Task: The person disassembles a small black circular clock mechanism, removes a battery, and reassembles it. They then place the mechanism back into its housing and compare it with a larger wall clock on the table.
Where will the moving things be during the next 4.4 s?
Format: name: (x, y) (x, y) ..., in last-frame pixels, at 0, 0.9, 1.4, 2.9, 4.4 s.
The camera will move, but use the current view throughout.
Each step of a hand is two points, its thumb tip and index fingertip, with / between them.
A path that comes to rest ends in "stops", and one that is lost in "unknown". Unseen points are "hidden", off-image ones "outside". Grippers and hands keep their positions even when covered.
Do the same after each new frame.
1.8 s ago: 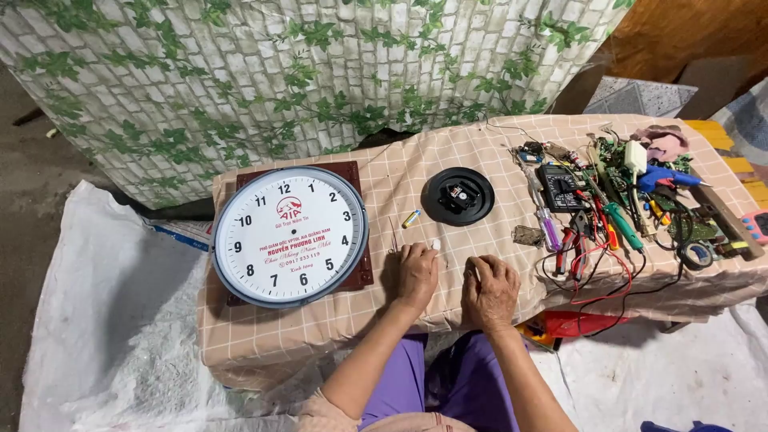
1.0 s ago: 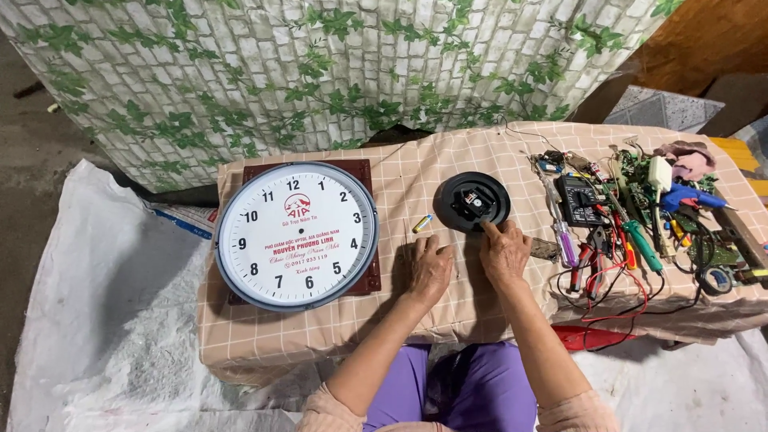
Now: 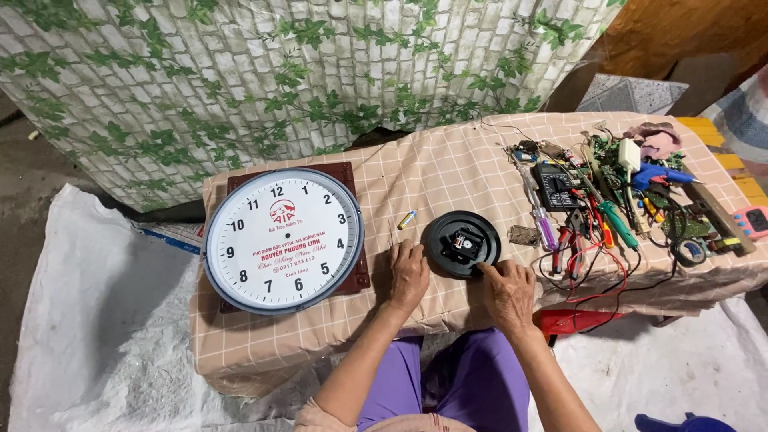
left hand: (424, 257)/(424, 248) (478, 255)/(456, 234) (469, 255)/(456, 235) (467, 254)/(458, 225) (417, 270)/(410, 252)
right hand: (486, 275)/(480, 269) (505, 319)/(506, 298) (503, 310)/(503, 292) (499, 310)/(498, 296) (444, 274)/(459, 252)

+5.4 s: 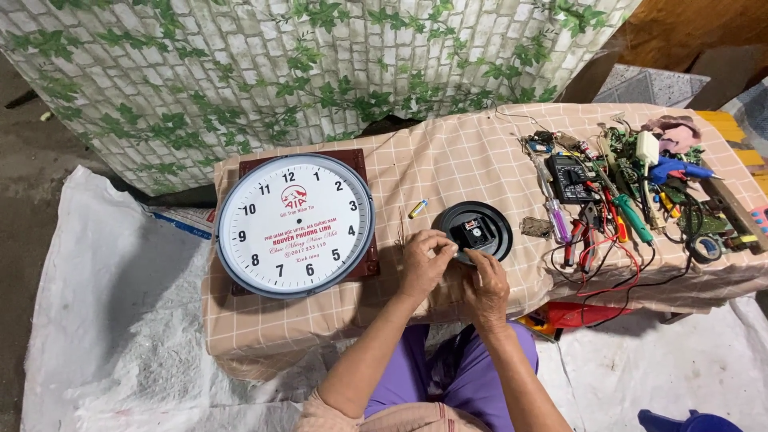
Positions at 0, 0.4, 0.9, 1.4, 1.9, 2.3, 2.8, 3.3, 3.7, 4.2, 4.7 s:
small translucent plastic gear: (456, 247) (472, 250) (488, 250) (488, 245) (481, 231) (479, 229) (479, 229) hidden hidden hidden hidden
left hand: (455, 247)/(452, 248) (470, 247)/(469, 250) (432, 246)/(438, 233) (431, 255)/(429, 243) (464, 257)/(464, 233) (467, 265)/(463, 240) (467, 265)/(462, 249) (469, 266)/(462, 249) (468, 269)/(463, 251) (464, 265)/(461, 250) (427, 255)/(428, 244)
right hand: (464, 274)/(465, 250) (473, 262)/(471, 255) (490, 254)/(492, 249) (490, 247)/(492, 243) (487, 235)/(487, 230) (486, 231)/(487, 227) (487, 228)/(488, 227) (492, 230)/(495, 224) (497, 239)/(488, 231) (489, 242)/(483, 229) (457, 259)/(452, 250)

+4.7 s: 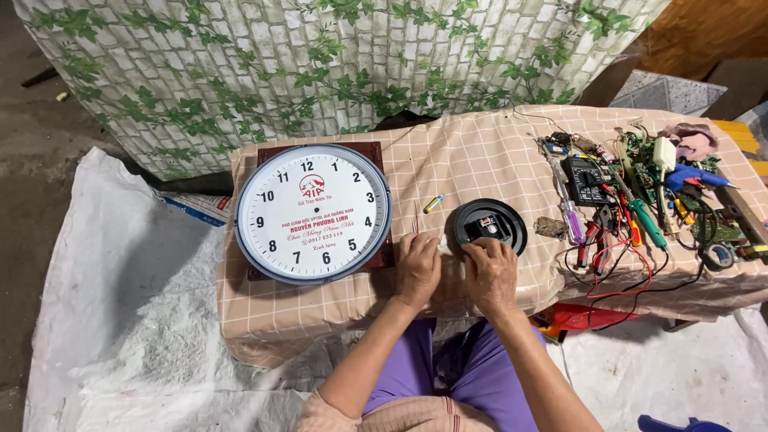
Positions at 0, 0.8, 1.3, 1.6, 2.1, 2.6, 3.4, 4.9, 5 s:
small white plastic gear: hidden (465, 245) (487, 253) (498, 249) (497, 231) (497, 228) (494, 225) stops
left hand: (438, 252)/(440, 241) (464, 237)/(462, 238) (488, 250)/(483, 251) (492, 247)/(488, 248) (484, 261)/(478, 214) (483, 262)/(479, 215) (488, 262)/(480, 215) (491, 252)/(479, 214) (490, 251)/(479, 214)
right hand: (468, 257)/(464, 248) (469, 266)/(466, 249) (487, 260)/(490, 255) (505, 245)/(508, 244) (503, 234)/(502, 233) (501, 228)/(501, 230) (501, 222)/(501, 225) (497, 229)/(495, 224) (495, 231)/(495, 227)

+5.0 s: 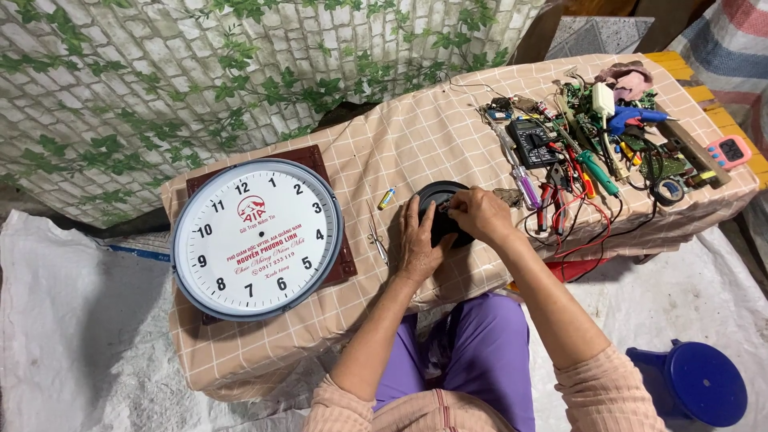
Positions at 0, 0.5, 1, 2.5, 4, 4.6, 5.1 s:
right hand: (454, 216)/(454, 210) (459, 216)/(457, 211) (469, 227)/(468, 214) (467, 233)/(452, 214) (489, 330)/(486, 314) (493, 334)/(490, 321) (495, 336)/(493, 322)

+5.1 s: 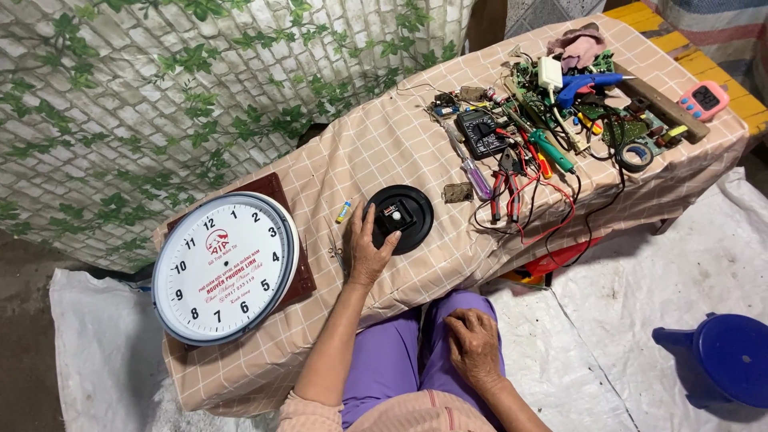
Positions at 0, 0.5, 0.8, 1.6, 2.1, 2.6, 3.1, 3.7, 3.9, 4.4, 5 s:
left hand: (397, 233)/(373, 206) (332, 223)/(323, 204) (340, 244)/(345, 232) (359, 244)/(358, 244) (377, 217)/(375, 218) (383, 216)/(384, 212) (379, 219)/(383, 214) (381, 220)/(382, 216) (381, 220)/(380, 211) (370, 222)/(369, 213) (356, 248)/(351, 239)

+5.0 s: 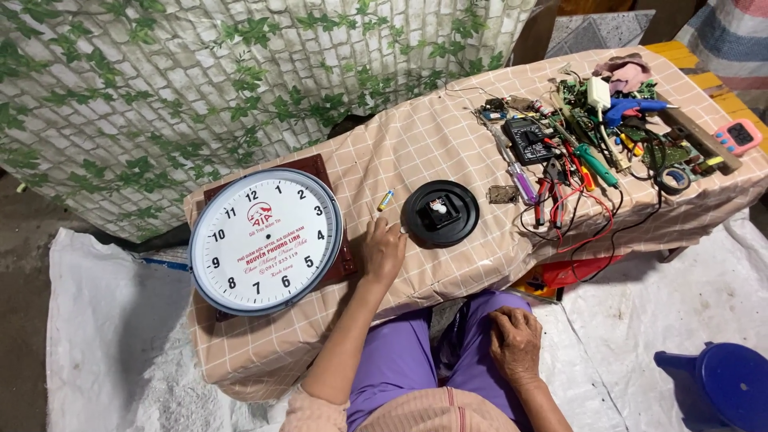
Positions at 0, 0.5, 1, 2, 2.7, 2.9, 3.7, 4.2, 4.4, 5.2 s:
left hand: (403, 236)/(399, 227) (419, 222)/(418, 219) (444, 217)/(446, 209) (390, 258)/(391, 242) (410, 258)/(403, 235) (436, 246)/(405, 207) (442, 240)/(415, 200) (445, 233)/(418, 201) (447, 228)/(425, 190) (435, 214)/(429, 179)
right hand: (493, 327)/(491, 313) (493, 327)/(491, 314) (494, 327)/(492, 315) (494, 328)/(490, 313) (492, 328)/(490, 315) (491, 329)/(489, 315) (493, 328)/(490, 316) (489, 287)/(486, 275) (482, 267)/(478, 255) (457, 246)/(450, 231)

